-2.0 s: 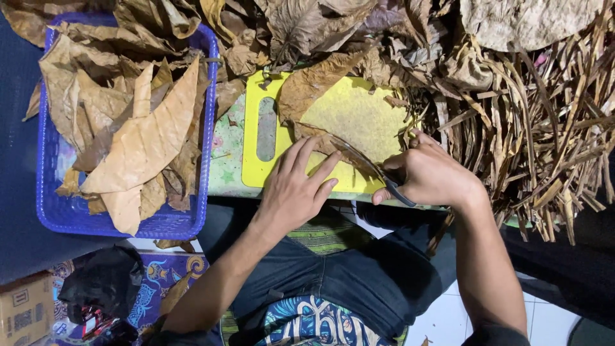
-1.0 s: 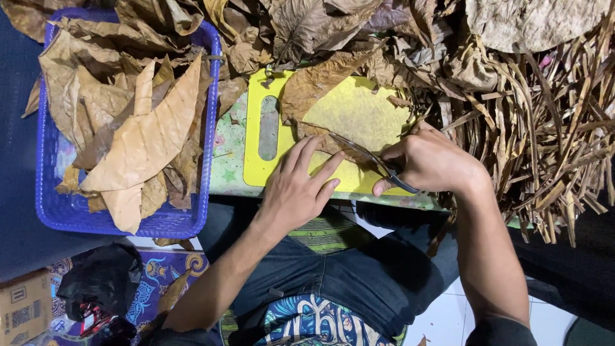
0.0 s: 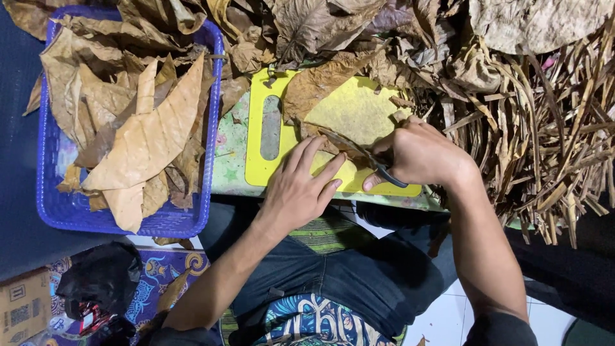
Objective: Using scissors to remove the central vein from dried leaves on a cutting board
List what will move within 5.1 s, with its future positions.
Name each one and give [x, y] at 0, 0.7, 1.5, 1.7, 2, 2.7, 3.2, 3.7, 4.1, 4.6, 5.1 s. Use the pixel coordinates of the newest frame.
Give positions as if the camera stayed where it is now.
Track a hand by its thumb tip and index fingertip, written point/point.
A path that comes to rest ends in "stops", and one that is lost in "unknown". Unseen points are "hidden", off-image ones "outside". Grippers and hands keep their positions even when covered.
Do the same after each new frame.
black-handled scissors: [371, 160] [379, 172] [372, 168] [370, 169] [369, 168] [371, 171] [371, 168] [372, 167] [372, 165] stops
narrow dried leaf half: [333, 145] [339, 150] [339, 150] [338, 151] [339, 153] [342, 161] [342, 155] stops
left hand: [339, 178]/[344, 156] [338, 175]/[337, 149] [340, 175]/[341, 151] [340, 175]/[341, 150] [340, 176]/[343, 151] [336, 171]/[335, 146] [340, 177]/[335, 148] [331, 148]/[324, 138] [333, 137]/[320, 121] stops
right hand: [399, 169]/[383, 162] [402, 189]/[390, 173] [392, 182]/[387, 174] [378, 183]/[389, 181] [385, 180]/[394, 179] [384, 193]/[391, 186] [380, 180]/[388, 173] [389, 179]/[389, 170] [394, 182]/[393, 169] [379, 182]/[373, 165] [389, 172]/[376, 161]

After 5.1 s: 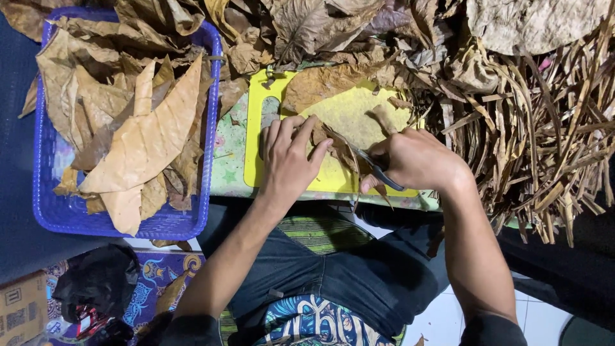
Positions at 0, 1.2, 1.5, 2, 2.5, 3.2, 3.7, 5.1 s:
black-handled scissors: [369, 161] [361, 157] [360, 157] [364, 153] [357, 150] [356, 148] [356, 146] [357, 126]
narrow dried leaf half: [341, 153] [344, 156] [347, 155] [349, 156] [347, 158] [347, 157] [345, 157] [336, 165]
thin central leaf vein: [352, 156] [341, 156] [340, 156] [340, 158] [337, 159] [336, 157] [337, 156] [325, 136]
left hand: [328, 140]/[315, 121] [324, 140]/[319, 133] [324, 141]/[315, 130] [325, 141]/[315, 130] [322, 141]/[318, 132] [332, 164]/[327, 157] [333, 164]/[327, 155] [337, 129]/[321, 146]
right hand: [386, 172]/[374, 161] [371, 172]/[371, 159] [375, 168]/[374, 161] [384, 163]/[380, 157] [381, 160]/[370, 150] [365, 165]/[364, 146] [363, 166]/[365, 144] [332, 189]/[343, 157]

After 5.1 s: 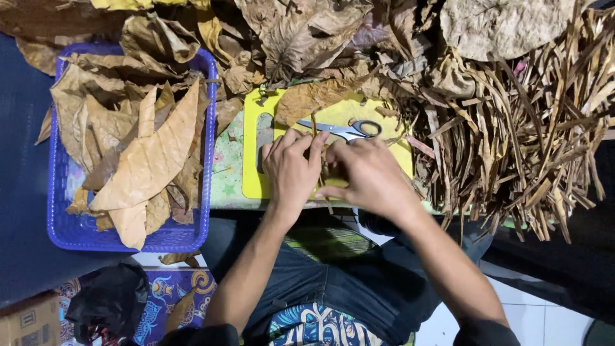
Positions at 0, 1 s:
left hand: [327, 135]/[315, 152] [321, 164]/[322, 160]
right hand: [326, 191]/[335, 161] [514, 109]/[526, 108]

